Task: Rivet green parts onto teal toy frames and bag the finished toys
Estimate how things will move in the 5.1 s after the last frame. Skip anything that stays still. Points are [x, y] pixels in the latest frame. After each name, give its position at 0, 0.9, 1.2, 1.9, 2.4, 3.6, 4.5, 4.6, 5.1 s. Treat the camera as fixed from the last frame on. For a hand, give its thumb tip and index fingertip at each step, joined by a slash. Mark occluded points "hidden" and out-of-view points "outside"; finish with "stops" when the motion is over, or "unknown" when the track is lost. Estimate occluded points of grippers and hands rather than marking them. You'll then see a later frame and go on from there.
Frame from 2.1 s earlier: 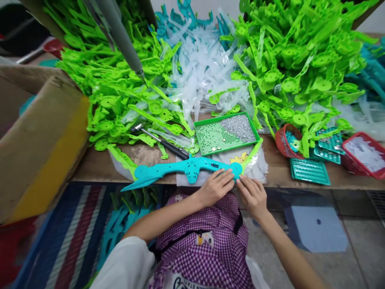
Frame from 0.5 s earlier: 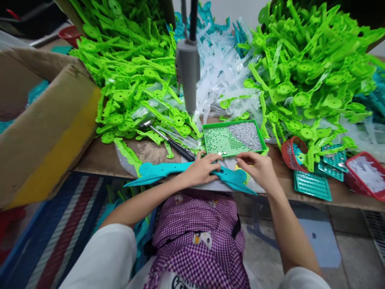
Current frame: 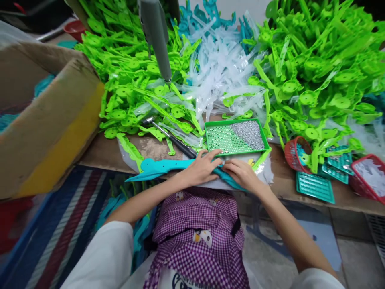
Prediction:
teal toy bow with green limbs: [195, 166] [191, 182] [187, 179] [182, 161] [183, 157] stops
left hand: [218, 178]/[221, 168] [221, 200]/[214, 190] [219, 197]/[211, 188] [207, 186]/[203, 172] [206, 181]/[201, 168] stops
right hand: [225, 171]/[221, 169] [229, 196]/[224, 192] [226, 190]/[224, 187] [220, 179]/[213, 172] [223, 152]/[229, 154] [207, 178]/[202, 174] [222, 152]/[220, 155] stops

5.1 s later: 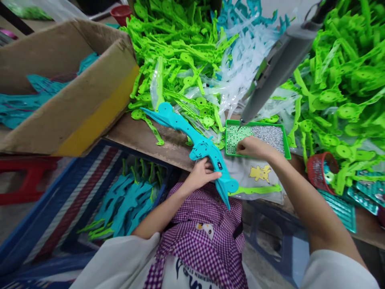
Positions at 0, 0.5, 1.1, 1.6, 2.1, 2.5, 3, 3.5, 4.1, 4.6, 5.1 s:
teal toy bow with green limbs: [202, 148] [202, 148] [202, 148] [202, 148] [196, 159] [195, 159] [195, 160] [197, 158] [198, 158] [195, 161] [195, 160]
left hand: [223, 175]/[218, 163] [223, 175]/[218, 164] [222, 176]/[218, 165] [222, 175]/[218, 163] [224, 180]/[216, 172] [223, 177]/[215, 171] [219, 170]/[213, 170] [220, 174]/[213, 170] [219, 173]/[212, 168] [221, 175]/[214, 170] [221, 177]/[215, 171]
right hand: [241, 151]/[240, 155] [223, 172]/[222, 171] [223, 171]/[222, 170] [230, 180]/[221, 167] [253, 153]/[251, 143] [257, 151]/[254, 147] [296, 163]/[293, 160] [299, 171]/[296, 166] [353, 186]/[350, 182] [313, 161]/[315, 161] [324, 164]/[331, 147]

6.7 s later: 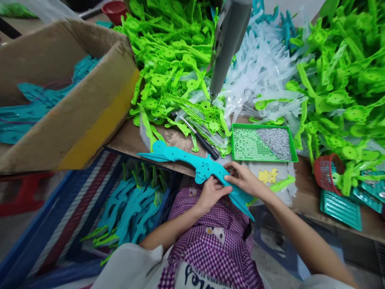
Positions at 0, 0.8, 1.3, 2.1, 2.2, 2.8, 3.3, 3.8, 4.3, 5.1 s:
teal toy bow with green limbs: [204, 168] [202, 169] [208, 174] [199, 145] [195, 145] [230, 170] [233, 153] [226, 139] [232, 152] [190, 180]
gray electric screwdriver: [229, 42] [299, 80] hidden hidden hidden hidden hidden hidden hidden hidden
left hand: [233, 187]/[225, 175] [230, 180]/[224, 177] [234, 192]/[232, 183] [215, 150]/[210, 148] [211, 144]/[210, 142] [206, 129]/[219, 130] [217, 117]/[226, 120] [216, 111]/[222, 113] [212, 113]/[222, 113] [194, 117]/[202, 119]
right hand: [225, 177]/[224, 170] [271, 112]/[277, 91] [342, 158]/[377, 128] outside outside outside outside outside unknown

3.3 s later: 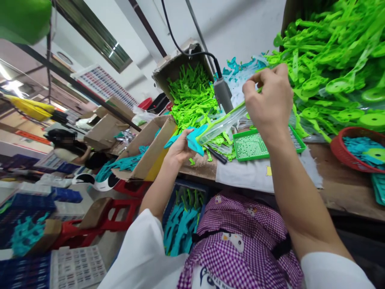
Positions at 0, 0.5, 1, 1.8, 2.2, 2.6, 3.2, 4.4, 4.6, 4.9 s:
teal toy bow with green limbs: [192, 138] [192, 135] [189, 136] [172, 144] [166, 147] [163, 149] [160, 151] [170, 148] [172, 147] [175, 141]
left hand: [195, 130]/[195, 129] [195, 128]/[196, 128] [192, 129]/[193, 127] [183, 132]/[186, 132] [180, 136]/[184, 135] [178, 137]/[181, 137] [176, 139]/[181, 139] [182, 137]/[182, 139] [183, 136]/[181, 139] [183, 131]/[181, 134]
right hand: [250, 82]/[247, 87] [253, 83]/[250, 88] [248, 76]/[247, 76] [223, 88]/[229, 89] [214, 93]/[223, 91] [206, 96]/[219, 94] [196, 98]/[215, 96] [216, 95]/[232, 104] [220, 96]/[235, 105] [228, 89]/[240, 101]

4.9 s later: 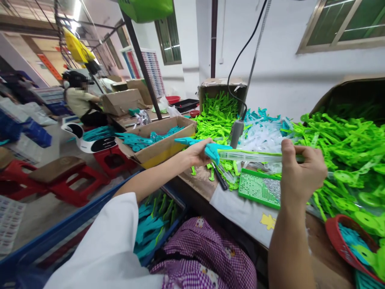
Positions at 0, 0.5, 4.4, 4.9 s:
teal toy bow with green limbs: [209, 149] [204, 150] [311, 182] [242, 179]
right hand: [287, 140]/[285, 151] [281, 141]/[279, 151] [284, 175]/[330, 161] [212, 194]/[230, 170]

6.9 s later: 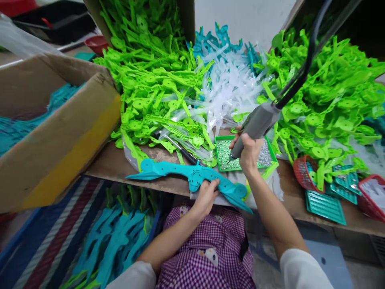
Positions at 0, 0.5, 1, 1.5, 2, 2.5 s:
gray electric screwdriver: [256, 127] [252, 139] [254, 137] [242, 164] [221, 177] [250, 141]
right hand: [242, 135]/[237, 133] [257, 146]/[239, 140] [261, 146]/[243, 138] [253, 185]/[229, 160] [231, 192]/[217, 169] [271, 152]/[244, 142]

